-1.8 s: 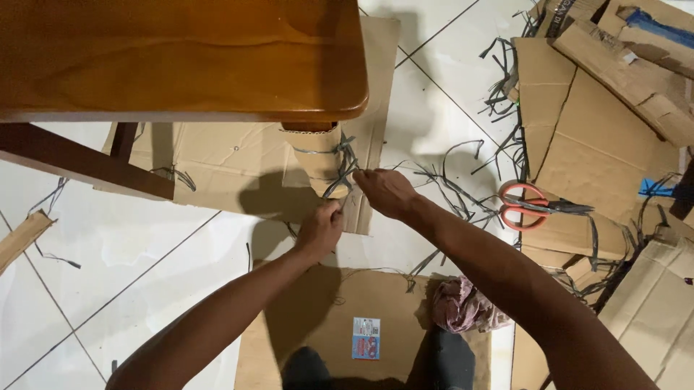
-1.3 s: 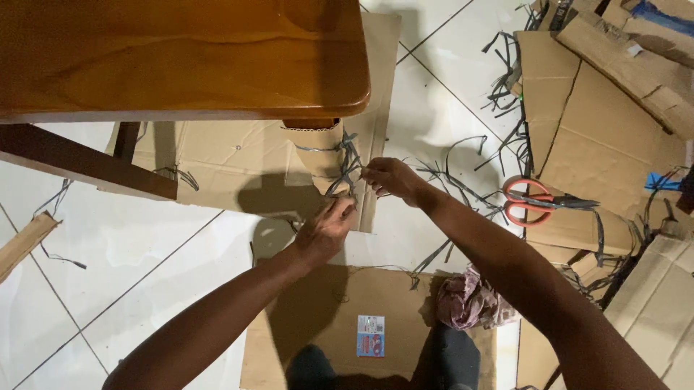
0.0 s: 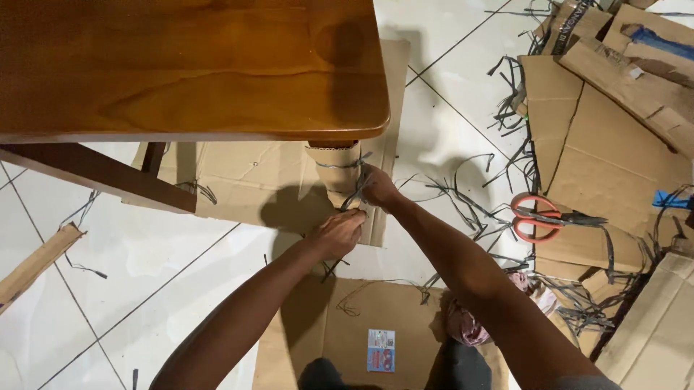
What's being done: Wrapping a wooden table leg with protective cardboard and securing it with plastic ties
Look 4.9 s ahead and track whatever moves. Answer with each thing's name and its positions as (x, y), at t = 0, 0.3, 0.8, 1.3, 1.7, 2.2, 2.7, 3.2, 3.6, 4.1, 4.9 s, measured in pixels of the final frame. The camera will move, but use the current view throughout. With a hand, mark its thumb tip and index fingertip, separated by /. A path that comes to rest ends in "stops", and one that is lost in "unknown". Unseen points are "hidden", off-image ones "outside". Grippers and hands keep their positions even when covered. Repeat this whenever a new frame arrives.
left hand: (354, 227)/(363, 229) (354, 233)/(364, 233) (353, 238)/(362, 236) (359, 222)/(362, 234) (381, 212)/(383, 219) (324, 187)/(347, 189) (355, 211)/(346, 212) (365, 213)/(368, 210) (365, 207)/(364, 207) (343, 209)/(355, 201) (359, 215)/(360, 209)
right hand: (364, 184)/(358, 180) (364, 180)/(362, 183) (368, 207)/(367, 206) (366, 210)/(363, 203) (363, 219)/(360, 214) (362, 205)/(360, 209) (369, 206)/(371, 208) (369, 206)/(368, 206) stops

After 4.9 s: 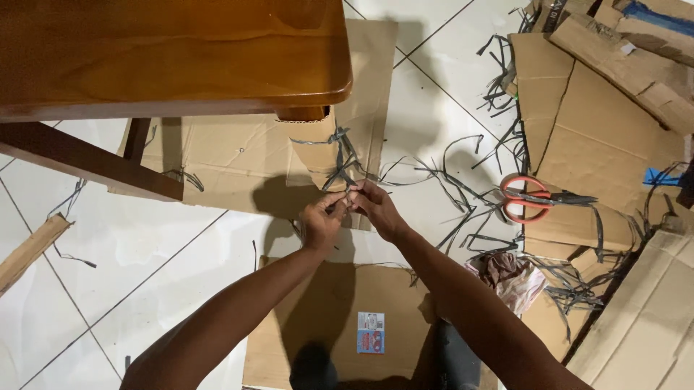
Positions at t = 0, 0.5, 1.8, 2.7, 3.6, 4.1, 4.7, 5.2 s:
left hand: (344, 201)/(345, 196) (345, 204)/(347, 197) (351, 199)/(351, 193) (347, 199)/(351, 196) (346, 202)/(346, 195) (343, 204)/(347, 200) (351, 209)/(354, 210) (343, 205)/(346, 203)
right hand: (351, 196)/(351, 192) (352, 187)/(348, 188) (354, 187)/(351, 190) (361, 194)/(353, 189) (365, 195)/(360, 191) (358, 183)/(360, 187) (362, 194)/(352, 189) (351, 193)/(345, 191)

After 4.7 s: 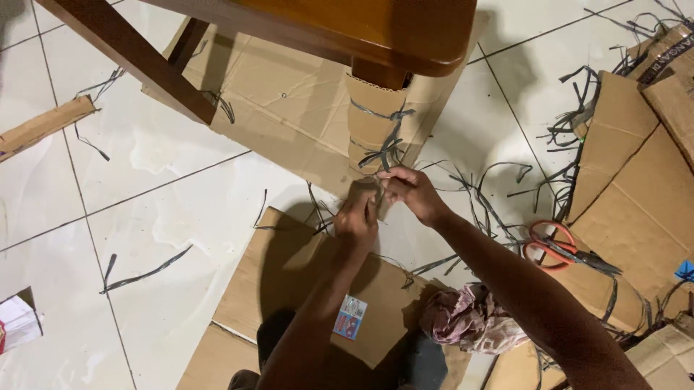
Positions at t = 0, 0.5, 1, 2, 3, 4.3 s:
left hand: (374, 196)/(377, 198) (366, 189)/(370, 188) (372, 179)/(371, 180) (375, 185)/(376, 183) (373, 178)/(370, 180) (363, 177)/(358, 185)
right hand: (388, 184)/(380, 175) (379, 180)/(373, 176) (382, 182)/(375, 186) (381, 181)/(376, 174) (381, 180)/(375, 174) (386, 171)/(388, 158)

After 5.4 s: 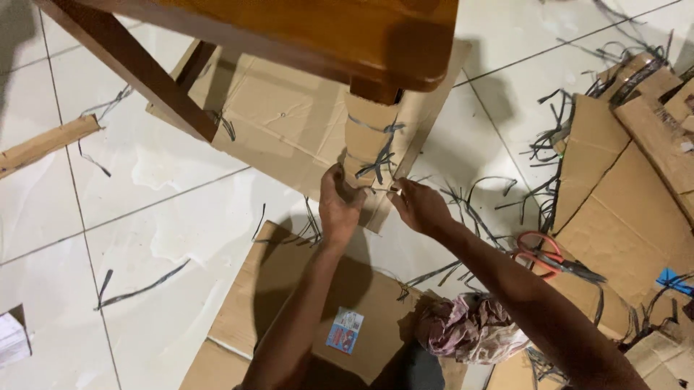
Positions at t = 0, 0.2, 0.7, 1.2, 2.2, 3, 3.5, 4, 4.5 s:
brown wooden chair: (287, 25) (287, 25) outside outside outside outside outside (271, 9) (271, 9)
large flat cardboard sheet: (299, 116) (299, 116) (299, 116) (299, 116) (299, 116) (299, 116) (311, 135) (309, 144) (305, 156)
left hand: (367, 188)/(341, 165) (385, 187)/(353, 152) (344, 197)/(337, 177) (285, 175)/(292, 166) (398, 153)/(357, 109) (388, 154)/(363, 118) (388, 159)/(347, 144) (380, 183)/(337, 178) (341, 205)/(346, 211)
right hand: (393, 197)/(398, 189) (382, 185)/(391, 165) (346, 163)/(387, 128) (340, 165)/(375, 132) (460, 24)/(450, 4) (425, 145)/(427, 144) (413, 121)/(421, 136) (423, 117)/(425, 127) (432, 125)/(426, 131)

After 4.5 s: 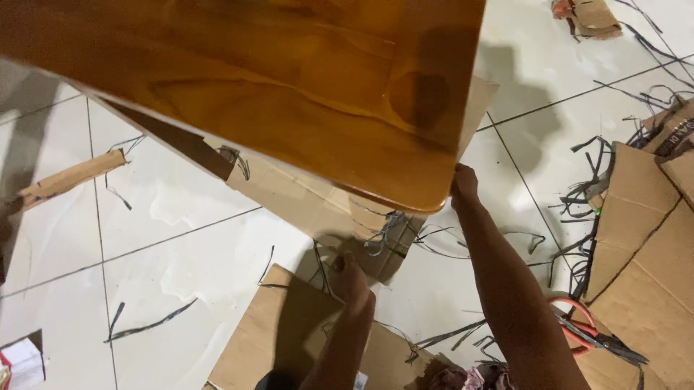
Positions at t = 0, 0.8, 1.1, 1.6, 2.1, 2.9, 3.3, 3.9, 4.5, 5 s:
brown wooden chair: (276, 87) (273, 89) (254, 77) (230, 56) (225, 61) (307, 74) (345, 71) (334, 72) (333, 73) (357, 72)
large flat cardboard sheet: (314, 200) (312, 214) (402, 162) (335, 142) (332, 138) (346, 150) (358, 188) (356, 184) (354, 198) (355, 189)
left hand: (348, 253)/(353, 260) (330, 250)/(327, 249) (288, 239)/(292, 237) (251, 219)/(243, 214) (312, 242)/(295, 223) (300, 242)/(284, 219) (298, 239)/(283, 237) (287, 243)/(280, 217) (280, 243)/(276, 216) (309, 256)/(302, 224)
right hand: (451, 168)/(445, 172) (444, 180)/(439, 190) (414, 183)/(417, 193) (435, 153)/(439, 164) (453, 136)/(462, 150) (469, 204)/(472, 213) (466, 253)/(468, 257) (461, 232)/(462, 244) (459, 265)/(459, 276) (483, 290)/(480, 284)

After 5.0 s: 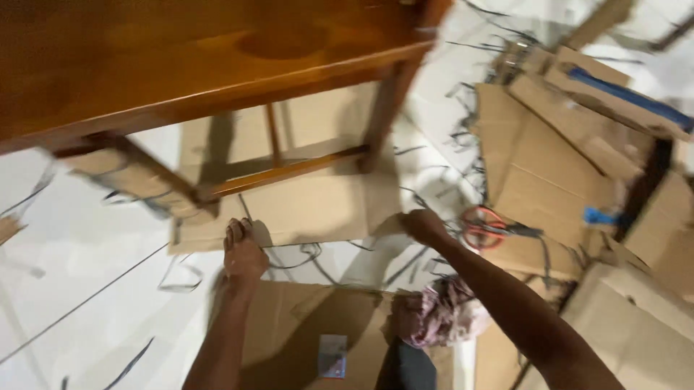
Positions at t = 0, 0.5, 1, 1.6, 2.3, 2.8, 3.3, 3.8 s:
long folded cardboard strip: (573, 128) (573, 128) (573, 128) (562, 136) (572, 180) (587, 216) (405, 230) (347, 218)
left hand: (262, 248)/(246, 221) (388, 254)/(394, 236) (365, 226)/(382, 224) (388, 240)/(403, 219) (381, 236)/(400, 223) (386, 233)/(396, 222) (408, 235)/(408, 225) (342, 238)/(344, 224)
right hand: (420, 224)/(416, 221) (456, 228)/(457, 244) (588, 229)/(594, 229) (604, 191)/(619, 169) (578, 233)/(591, 228) (580, 273)/(570, 265) (428, 303)/(415, 288) (391, 263)/(401, 235)

